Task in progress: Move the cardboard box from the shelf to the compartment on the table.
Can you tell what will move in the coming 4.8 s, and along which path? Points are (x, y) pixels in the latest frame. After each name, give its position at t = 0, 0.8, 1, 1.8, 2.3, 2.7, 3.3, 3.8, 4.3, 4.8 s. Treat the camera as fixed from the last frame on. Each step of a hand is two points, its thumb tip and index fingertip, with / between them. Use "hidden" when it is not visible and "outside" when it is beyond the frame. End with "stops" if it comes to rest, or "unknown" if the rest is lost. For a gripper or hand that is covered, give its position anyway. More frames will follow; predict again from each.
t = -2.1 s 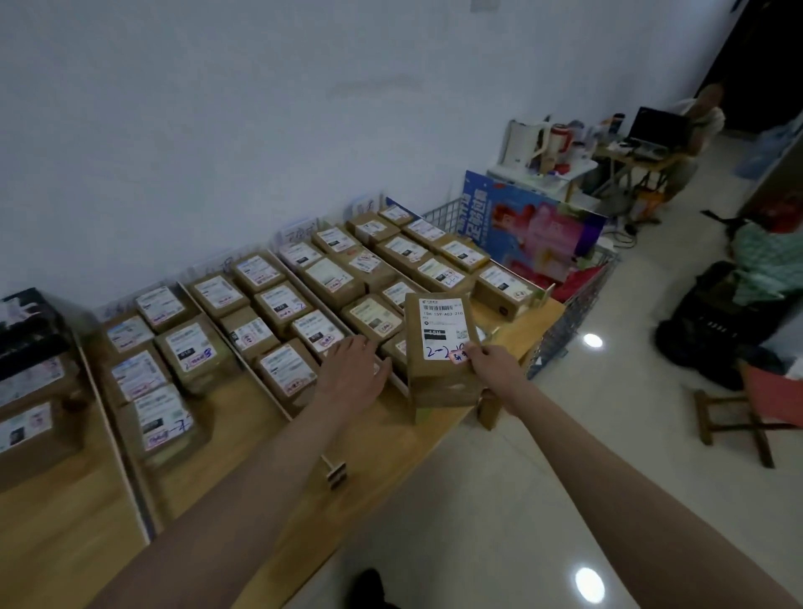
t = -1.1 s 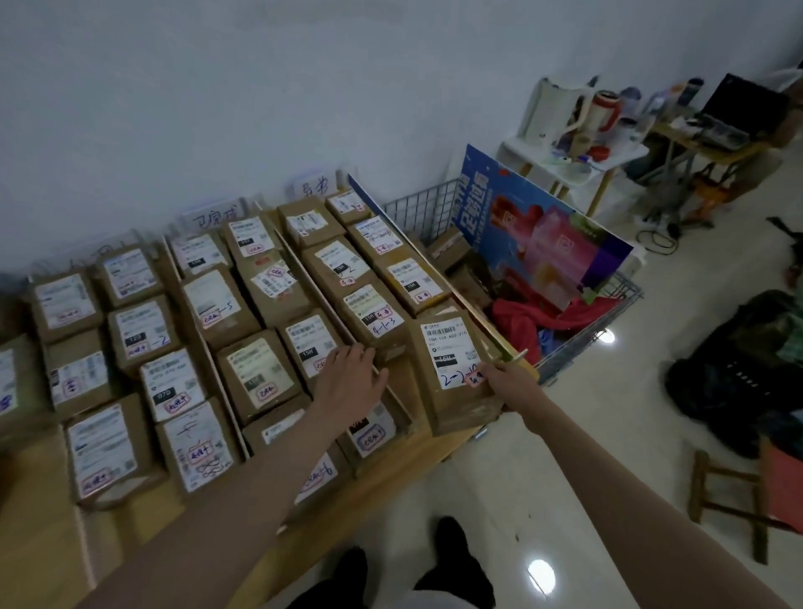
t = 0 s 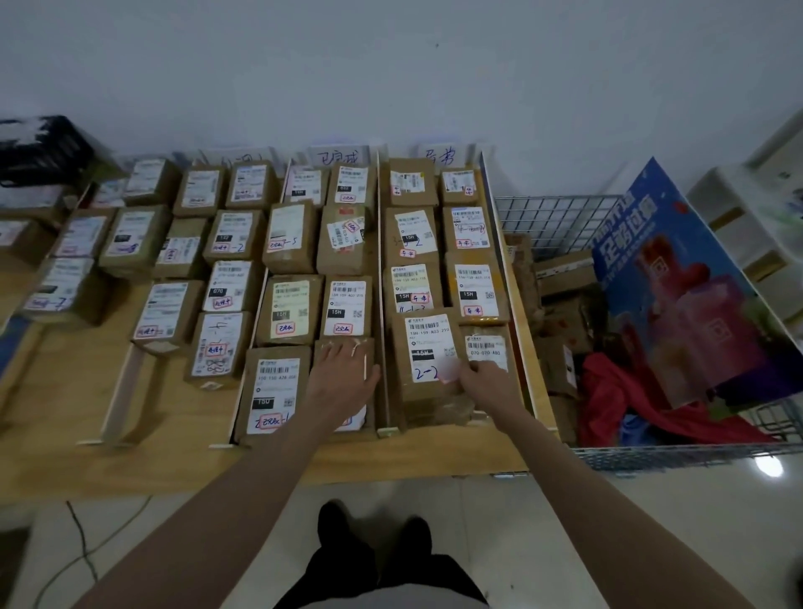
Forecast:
cardboard box marked 2-2: (428, 363) (412, 371) (413, 371) (370, 388) (370, 388) hidden hidden hidden hidden hidden
cardboard box with 150 label: (18, 240) (18, 240) (18, 240) (18, 240) (18, 240) (18, 240) (18, 240) (18, 240) (4, 246) outside
left hand: (377, 362)/(362, 343) (361, 367)/(349, 347) (360, 361)/(347, 342) (131, 322)/(118, 303) outside outside outside outside outside outside
right hand: (460, 362)/(456, 380) (432, 380)/(440, 387) (436, 376)/(445, 382) (226, 283)/(241, 252) (7, 319)/(31, 284) outside outside outside/(5, 228) outside/(11, 232) outside

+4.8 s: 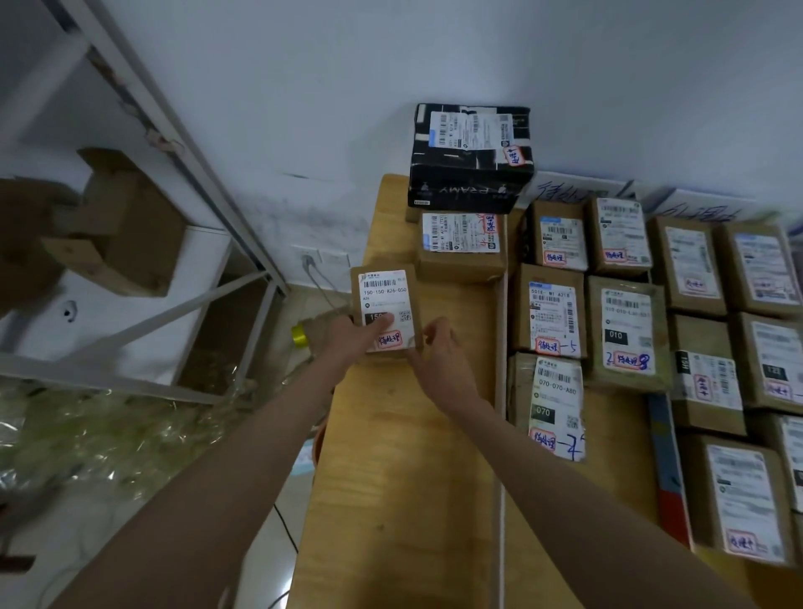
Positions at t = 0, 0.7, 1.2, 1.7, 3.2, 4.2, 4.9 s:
cardboard box with 150 label: (385, 310) (408, 327) (535, 423) (599, 548) (532, 507) stops
left hand: (393, 315)/(380, 326) (415, 335)/(392, 347) (559, 447)/(512, 453) (665, 608)/(558, 557) (555, 498)/(504, 452) (412, 275)/(383, 237) (428, 155)/(400, 146)
right hand: (411, 346)/(425, 334) (508, 363)/(519, 338) (657, 453)/(665, 416) (710, 554)/(711, 527) (692, 529)/(694, 486) (554, 293)/(567, 263) (518, 165)/(526, 159)

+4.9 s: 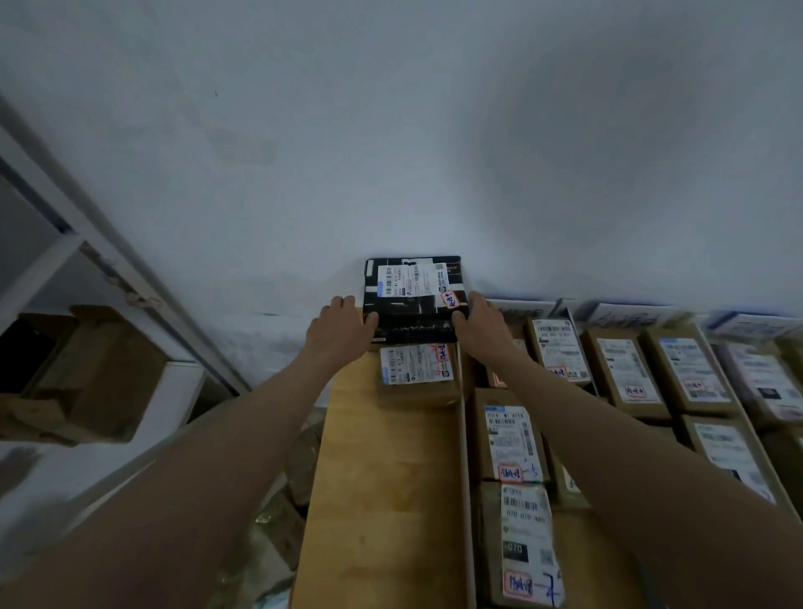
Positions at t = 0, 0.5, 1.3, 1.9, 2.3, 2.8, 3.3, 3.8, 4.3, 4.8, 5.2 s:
black box with white label: (415, 296) (413, 309) (398, 336) (428, 370) (515, 466) outside outside outside outside outside outside
left hand: (374, 310)/(351, 300) (387, 300)/(356, 297) (384, 353)/(383, 348) (344, 403)/(330, 379) (401, 498)/(377, 458) outside/(571, 568) outside outside outside outside outside
right hand: (454, 311)/(461, 303) (450, 336)/(455, 334) (420, 358)/(447, 345) (438, 415)/(451, 404) (536, 544)/(545, 523) outside outside outside outside outside outside

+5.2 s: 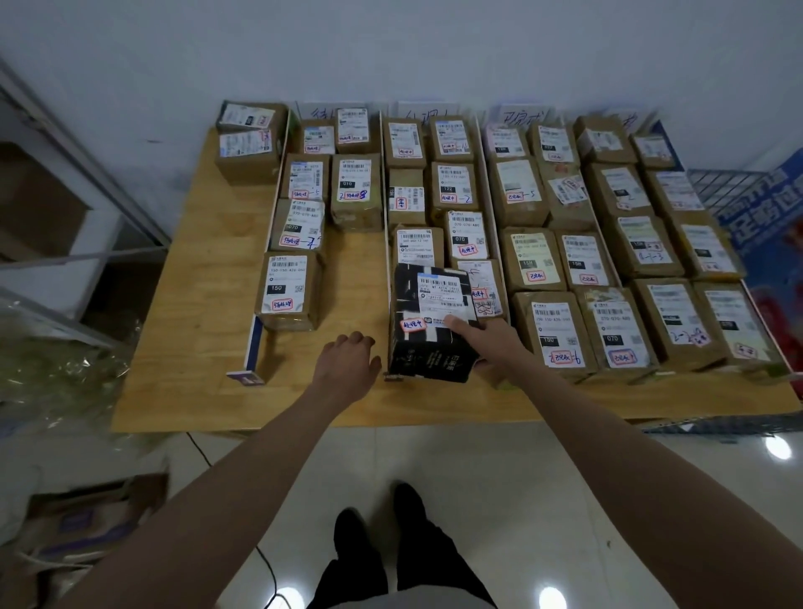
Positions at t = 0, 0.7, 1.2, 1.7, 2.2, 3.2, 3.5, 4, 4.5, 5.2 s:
cardboard box with blue-cornered label: (247, 152) (247, 152) (247, 152) (247, 152) (247, 152) (247, 152) (247, 152) (247, 152) (233, 165) (216, 178)
left hand: (376, 353)/(371, 336) (367, 347)/(363, 330) (372, 345)/(370, 330) (372, 341)/(366, 328) (370, 313)/(361, 298) (188, 195)/(183, 184) (190, 166)/(187, 159) (221, 164)/(220, 153) (206, 154)/(195, 158) (198, 168)/(194, 184)
right hand: (448, 320)/(458, 325) (432, 319)/(450, 332) (439, 307)/(453, 320) (431, 333)/(444, 335) (442, 282)/(457, 269) (263, 184)/(274, 166) (255, 166)/(265, 160) (260, 166)/(262, 145) (234, 159)/(242, 143) (238, 171)/(245, 155)

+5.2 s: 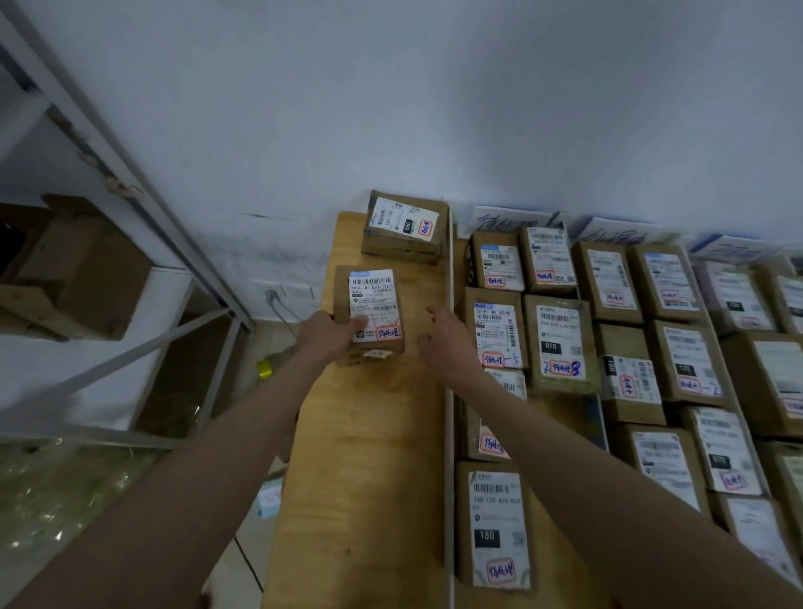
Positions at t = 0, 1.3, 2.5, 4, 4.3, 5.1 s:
cardboard box with blue-cornered label: (370, 313) (601, 443) (577, 446) (573, 456) stops
cardboard box with 060 label: (405, 226) (405, 226) (405, 226) (405, 226) (405, 226) (377, 240)
left hand: (365, 316)/(348, 327) (624, 464)/(576, 474) (593, 485)/(558, 424) (360, 310)/(340, 285) (369, 253)/(354, 236) (376, 245)/(346, 246)
right hand: (426, 335)/(429, 303) (747, 433)/(733, 403) (721, 422)/(706, 410) (477, 319)/(485, 307) (446, 272)/(455, 255) (411, 263)/(413, 243)

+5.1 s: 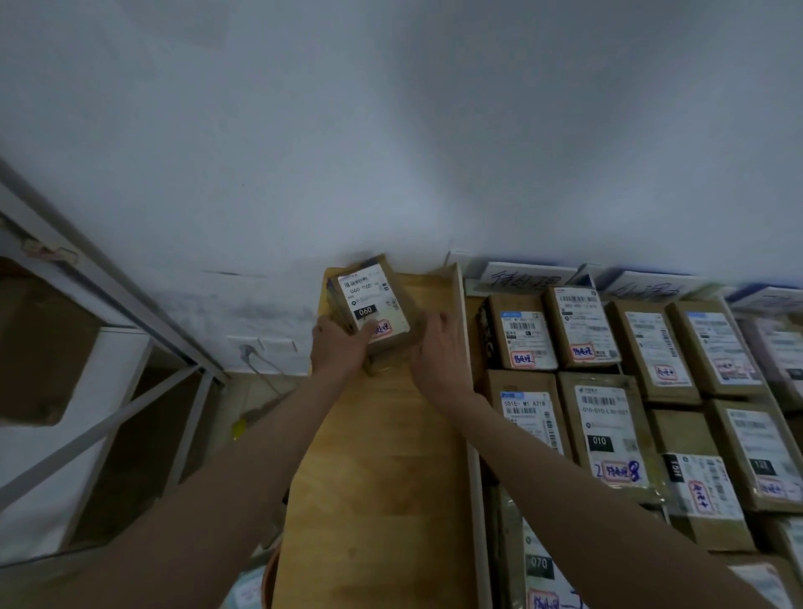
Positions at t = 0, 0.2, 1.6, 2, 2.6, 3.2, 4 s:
cardboard box with 060 label: (374, 309) (374, 314) (473, 582) outside outside outside outside
left hand: (373, 319)/(335, 318) (386, 345)/(356, 346) outside outside outside outside outside
right hand: (420, 343)/(420, 316) (422, 366)/(421, 333) outside outside outside outside outside

